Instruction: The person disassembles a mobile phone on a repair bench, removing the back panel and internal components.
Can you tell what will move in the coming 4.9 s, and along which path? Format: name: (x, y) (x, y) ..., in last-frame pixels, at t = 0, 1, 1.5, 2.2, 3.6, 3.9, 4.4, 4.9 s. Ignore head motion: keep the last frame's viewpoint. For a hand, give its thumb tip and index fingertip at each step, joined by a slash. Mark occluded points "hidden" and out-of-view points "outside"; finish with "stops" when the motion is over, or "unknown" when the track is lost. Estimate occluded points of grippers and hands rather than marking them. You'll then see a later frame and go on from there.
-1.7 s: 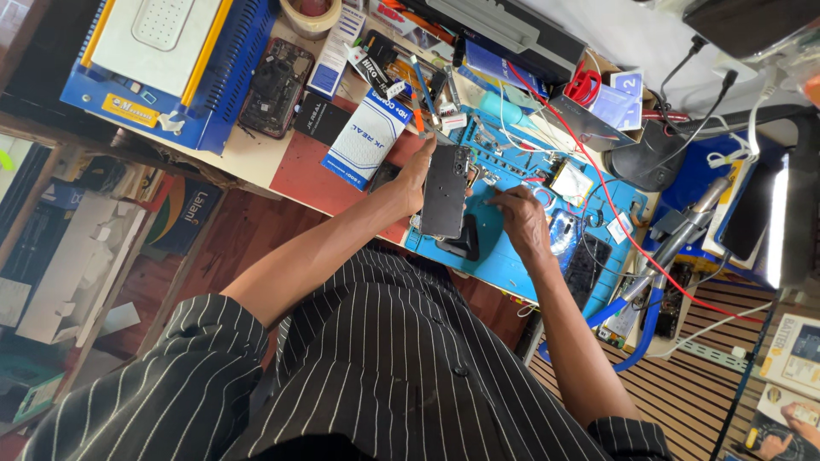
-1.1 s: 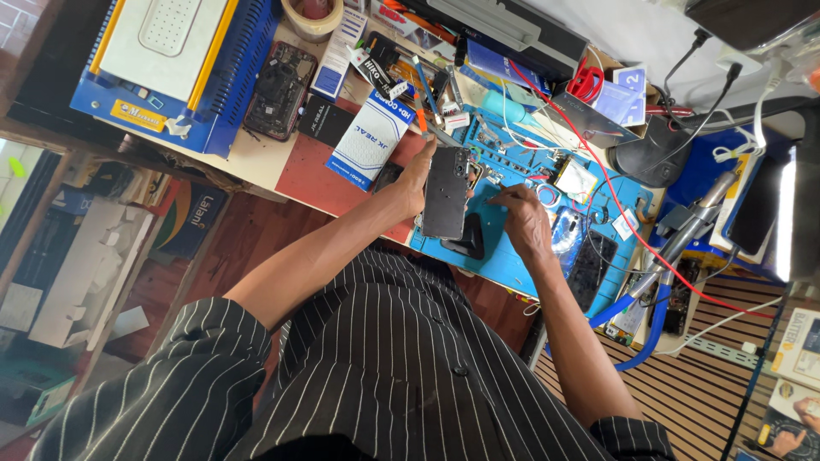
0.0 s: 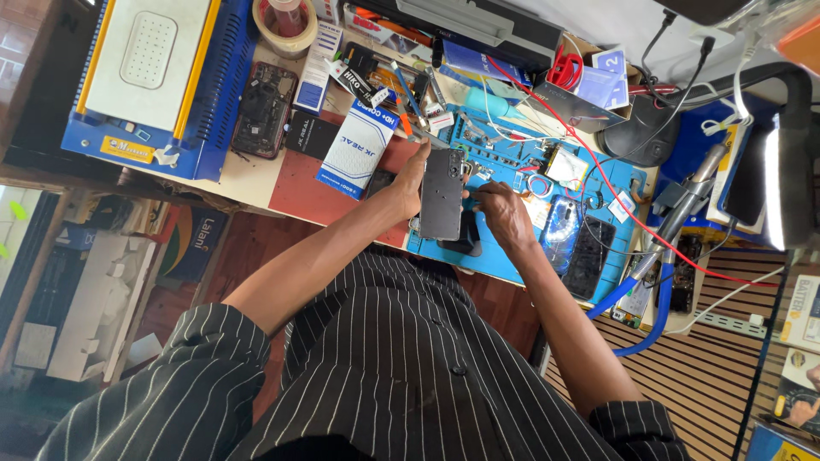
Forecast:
black phone back panel: (442, 195) (446, 194) (446, 193) (451, 198) (441, 193) (430, 192) (411, 183) (421, 191)
left hand: (426, 135)/(459, 159) (431, 138)/(461, 161) (431, 137)/(464, 160) (438, 140)/(468, 164) (425, 139)/(458, 162) (413, 142)/(440, 155) (389, 136)/(411, 146) (389, 147)/(425, 159)
right hand: (482, 205)/(472, 194) (476, 203)/(474, 188) (488, 199)/(493, 193) (492, 188)/(504, 170) (483, 204)/(495, 192) (465, 207)/(460, 178) (462, 173)/(462, 158) (425, 188)/(443, 167)

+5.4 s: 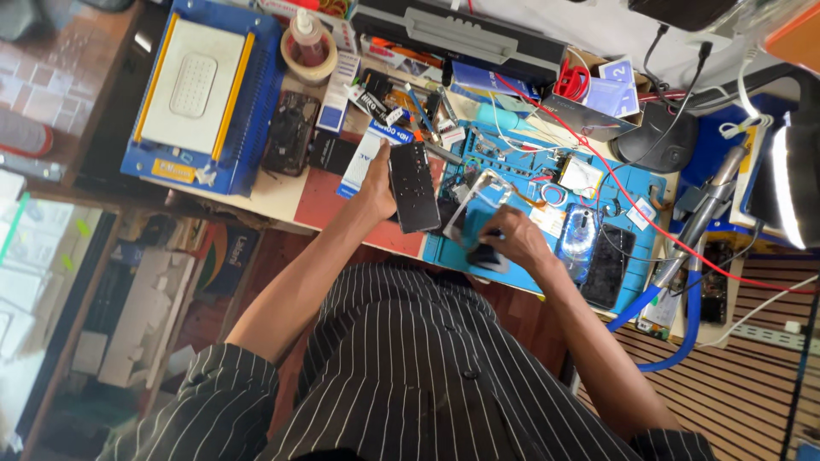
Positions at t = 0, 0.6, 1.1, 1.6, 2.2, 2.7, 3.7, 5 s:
black phone back panel: (414, 187) (424, 194) (440, 199) (445, 191) (450, 201) (435, 195) (436, 202) (532, 270)
silver phone mid-frame: (477, 210) (492, 213) (506, 191) (447, 193) (450, 197) (435, 194) (436, 202) (533, 267)
small black motherboard cover: hidden (468, 188) (468, 188) (468, 188) (468, 188) (470, 185) (491, 207) (572, 258)
left hand: (383, 141)/(424, 157) (399, 143)/(440, 164) (414, 146)/(456, 163) (418, 148)/(460, 165) (419, 144)/(461, 158) (402, 143)/(446, 156) (415, 148)/(451, 157) (548, 205)/(577, 229)
right hand: (483, 241)/(482, 233) (503, 210)/(509, 202) (500, 184)/(505, 191) (427, 202)/(481, 164) (488, 189)/(486, 176) (497, 198)/(487, 183) (498, 208)/(498, 193) (675, 336)/(673, 342)

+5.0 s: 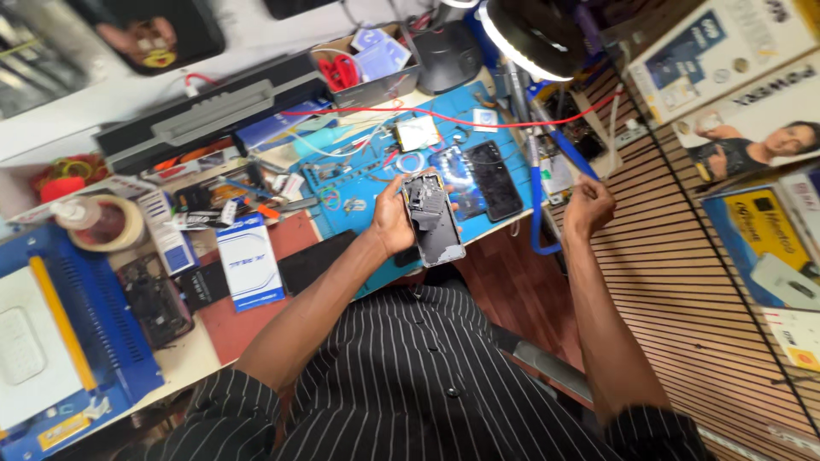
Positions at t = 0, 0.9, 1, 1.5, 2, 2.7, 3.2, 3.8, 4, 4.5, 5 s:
black phone back panel: (434, 223) (459, 212) (461, 215) (429, 228) hidden hidden hidden hidden hidden hidden hidden
silver phone mid-frame: (433, 220) (458, 210) (460, 212) (427, 225) hidden hidden hidden hidden hidden hidden hidden
small black motherboard cover: (425, 201) (455, 192) (457, 194) hidden hidden hidden hidden hidden hidden hidden hidden
opened phone body with white battery: (559, 177) (570, 214) (573, 222) (455, 198) (394, 224) (397, 222) (409, 223) (420, 219) (428, 218) (477, 185) (475, 193)
left hand: (400, 169)/(436, 166) (421, 159)/(464, 164) (425, 161)/(466, 163) (386, 175)/(430, 177) (353, 193)/(397, 189) (362, 188)/(399, 185) (380, 188)/(415, 184) (392, 185)/(427, 184) (401, 182)/(434, 180) (444, 149)/(480, 149) (455, 148)/(489, 149)
right hand: (578, 173)/(581, 178) (578, 234)/(580, 226) (582, 246)/(581, 238) (481, 224)/(478, 210) (406, 246)/(426, 234) (409, 249)/(432, 231) (420, 258)/(442, 236) (409, 271)/(458, 233) (425, 267)/(473, 229) (459, 236)/(497, 195) (461, 238)/(499, 204)

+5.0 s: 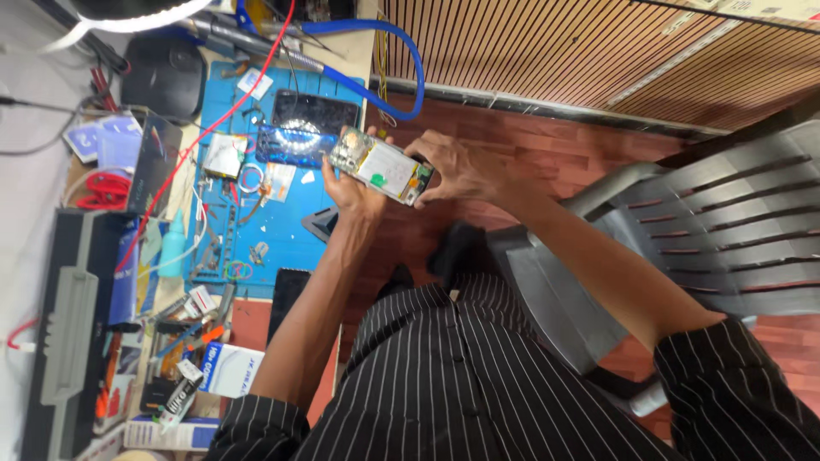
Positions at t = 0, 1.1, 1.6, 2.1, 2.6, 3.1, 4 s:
opened phone body with white battery: (382, 166) (387, 222) (370, 291) (319, 337) (305, 324) (286, 316) (292, 310)
blue and white JK Real box: (233, 371) (233, 371) (233, 371) (233, 371) (233, 371) (233, 371) outside
left hand: (323, 153)/(345, 123) (318, 231)/(346, 192) (305, 306)/(329, 267) (265, 366)/(280, 323) (247, 365)/(263, 314) (245, 394)/(227, 430) (269, 407)/(224, 441)
right hand: (418, 209)/(409, 153) (426, 255)/(425, 209) (418, 312)/(393, 269) (371, 347)/(326, 309) (346, 332)/(302, 296) (335, 313)/(289, 283) (335, 305)/(293, 278)

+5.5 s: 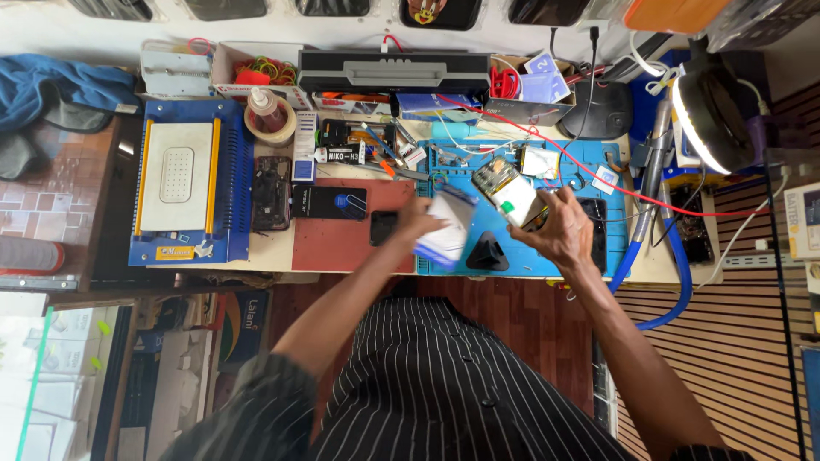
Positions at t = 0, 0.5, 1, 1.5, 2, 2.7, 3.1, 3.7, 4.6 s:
opened phone body with white battery: (510, 193) (512, 198) (521, 188) (515, 192) (431, 230) (354, 238) (284, 240) (294, 260) (275, 238)
blue and white JK Real box: (447, 227) (507, 220) stops
worn black phone screen: (400, 229) (409, 231) (437, 216) (479, 209) stops
black JK Real replacement screen: (329, 202) (329, 202) (329, 202) (329, 202) (334, 205) (271, 221) (217, 236) (219, 255) (234, 248)
left hand: (448, 224)/(439, 215) (419, 253)/(424, 212) (438, 223)/(453, 213) (457, 212)/(475, 204) (337, 215)/(344, 188) (292, 217)/(277, 199) (239, 230)/(238, 223) (209, 223)/(232, 235) (206, 212)/(245, 222)
right hand: (508, 235)/(540, 195) (513, 239)/(545, 198) (521, 230)/(555, 191) (517, 229)/(545, 190) (446, 265)/(458, 222) (362, 278)/(383, 238) (285, 283)/(313, 244) (290, 296)/(323, 264) (264, 281)/(300, 257)

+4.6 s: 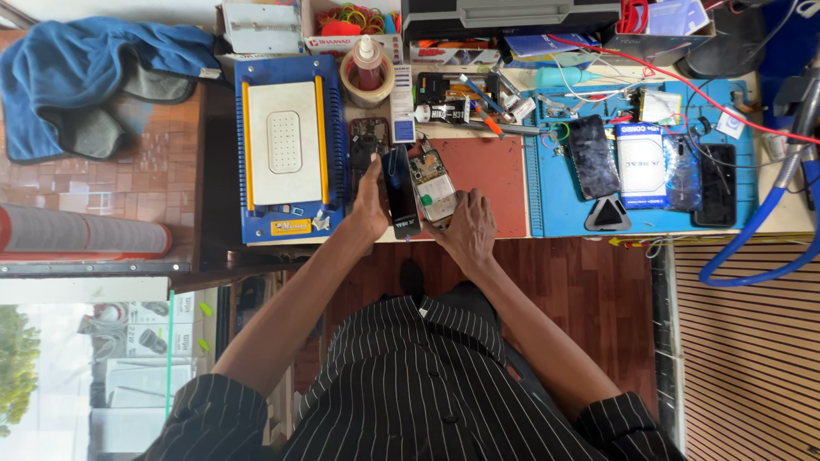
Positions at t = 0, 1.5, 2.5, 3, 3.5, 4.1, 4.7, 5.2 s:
black JK Real replacement screen: (401, 192) (396, 213) (407, 211) (408, 208) stops
left hand: (373, 155)/(396, 168) (374, 179)/(398, 188) (382, 177)/(405, 191) (382, 175)/(399, 187) (380, 173)/(399, 185) stops
right hand: (422, 227)/(459, 203) (434, 162)/(434, 156) (445, 219)/(440, 212) (444, 221)/(443, 216) (470, 202)/(461, 196) (448, 221)/(454, 201) (441, 220)/(441, 215) (436, 228)/(439, 216)

